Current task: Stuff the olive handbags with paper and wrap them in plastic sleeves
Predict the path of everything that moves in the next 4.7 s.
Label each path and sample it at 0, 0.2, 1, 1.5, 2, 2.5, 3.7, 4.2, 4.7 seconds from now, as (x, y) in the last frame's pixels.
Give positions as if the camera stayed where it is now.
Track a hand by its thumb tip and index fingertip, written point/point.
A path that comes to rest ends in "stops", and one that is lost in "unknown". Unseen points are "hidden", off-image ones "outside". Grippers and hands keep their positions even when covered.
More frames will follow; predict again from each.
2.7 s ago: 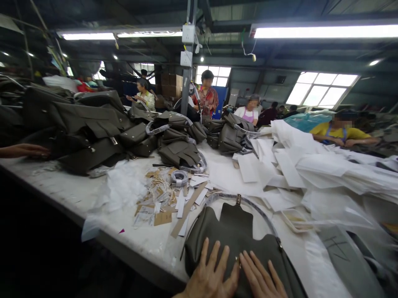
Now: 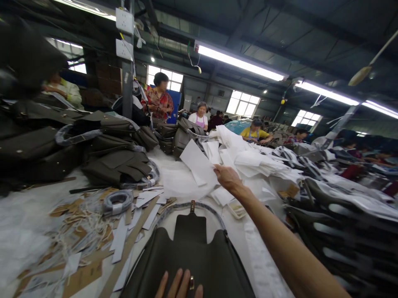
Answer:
thin white wrapping sheet: (200, 164) (211, 191) (188, 282) (190, 289) (193, 282) (192, 280) (189, 272) (200, 270) (192, 286)
right hand: (215, 172)/(212, 172) (219, 207)/(207, 204) outside/(189, 287) outside/(184, 296) (199, 285)/outside (201, 293)/(198, 297) (208, 271)/(198, 274) (192, 202)/(190, 189) (194, 243)/(190, 251)

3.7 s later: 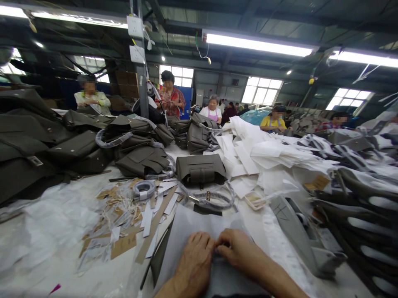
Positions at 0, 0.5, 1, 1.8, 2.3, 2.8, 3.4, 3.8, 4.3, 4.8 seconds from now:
olive handbag with gold clasp: (202, 257) (202, 257) (202, 257) (202, 257) (202, 257) (212, 257) (211, 262) (211, 262) (208, 261) (208, 256)
thin white wrapping sheet: (205, 248) (219, 253) (213, 259) (210, 261) (212, 261) (213, 263) (210, 266) stops
left hand: (207, 252)/(215, 249) (208, 255)/(218, 246) (203, 247)/(208, 231) (201, 227)/(197, 227) (202, 226)/(197, 230) (201, 227)/(198, 227) (190, 232)/(200, 234) (204, 258)/(215, 270) outside/(217, 271) outside/(217, 274)
right hand: (223, 250)/(214, 252) (206, 190)/(203, 179) (210, 226)/(207, 234) (205, 222)/(207, 230) (209, 216)/(211, 216) unknown

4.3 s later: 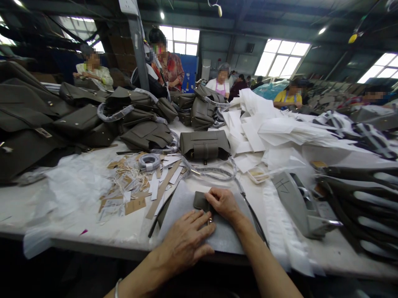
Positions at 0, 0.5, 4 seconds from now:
left hand: (213, 252)/(216, 229) (211, 252)/(216, 230) (214, 233)/(214, 229)
right hand: (206, 194)/(210, 203) (213, 223)/(206, 226) (174, 159)/(177, 163)

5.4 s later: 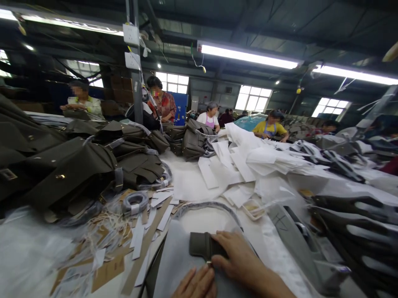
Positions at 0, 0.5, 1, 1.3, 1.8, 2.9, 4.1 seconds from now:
olive handbag with gold clasp: (205, 263) (205, 264) (205, 264) (204, 265) (206, 272) (210, 276) (204, 275)
white rectangular foam pad: (208, 172) (205, 168) (198, 172) (194, 270) (206, 283) (207, 289) (207, 287)
right hand: (214, 252)/(210, 232) (203, 181)/(207, 173) (210, 190)/(208, 176) (235, 289)/(208, 270) (240, 282)/(220, 268) outside/(213, 282) outside/(217, 272)

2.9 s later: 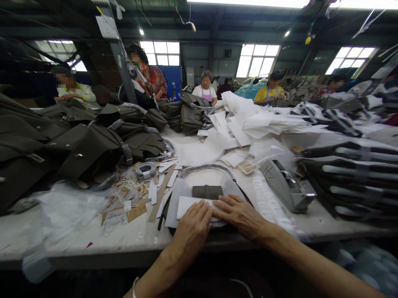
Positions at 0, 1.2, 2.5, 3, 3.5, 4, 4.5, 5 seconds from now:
white rectangular foam pad: (202, 209) (203, 210) (210, 209) (210, 211) (212, 208) (211, 210) (208, 209) (208, 213)
left hand: (209, 222)/(214, 211) (207, 224)/(216, 209) (206, 226)/(219, 213) (209, 220)/(216, 216) (213, 218)/(217, 213) (214, 223)/(220, 210) (216, 222)/(220, 212) (220, 228)/(220, 212)
right hand: (226, 218)/(209, 211) (216, 231)/(212, 206) (356, 255)/(356, 255) unknown

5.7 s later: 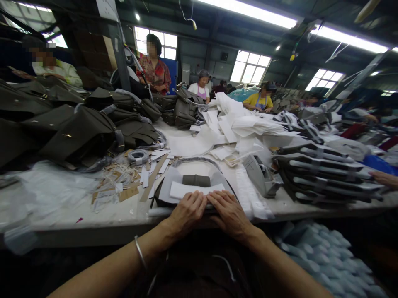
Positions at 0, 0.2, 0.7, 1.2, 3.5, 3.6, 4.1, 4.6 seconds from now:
thin white wrapping sheet: (195, 190) (196, 189) (193, 189) (193, 192) (191, 183) stops
light blue foam stick: (193, 212) (194, 212) (189, 212) (188, 213) (176, 203) (189, 205) stops
left hand: (202, 209)/(206, 199) (201, 208)/(207, 198) (197, 208)/(208, 196) (198, 212)/(208, 202) (201, 200)/(205, 199) (202, 201)/(206, 198) stops
right hand: (215, 212)/(208, 196) (228, 196)/(232, 183) (230, 202)/(226, 197) (235, 210)/(227, 208) (267, 154)/(264, 157) (259, 154)/(257, 154) (212, 214)/(206, 196) (219, 208)/(207, 195)

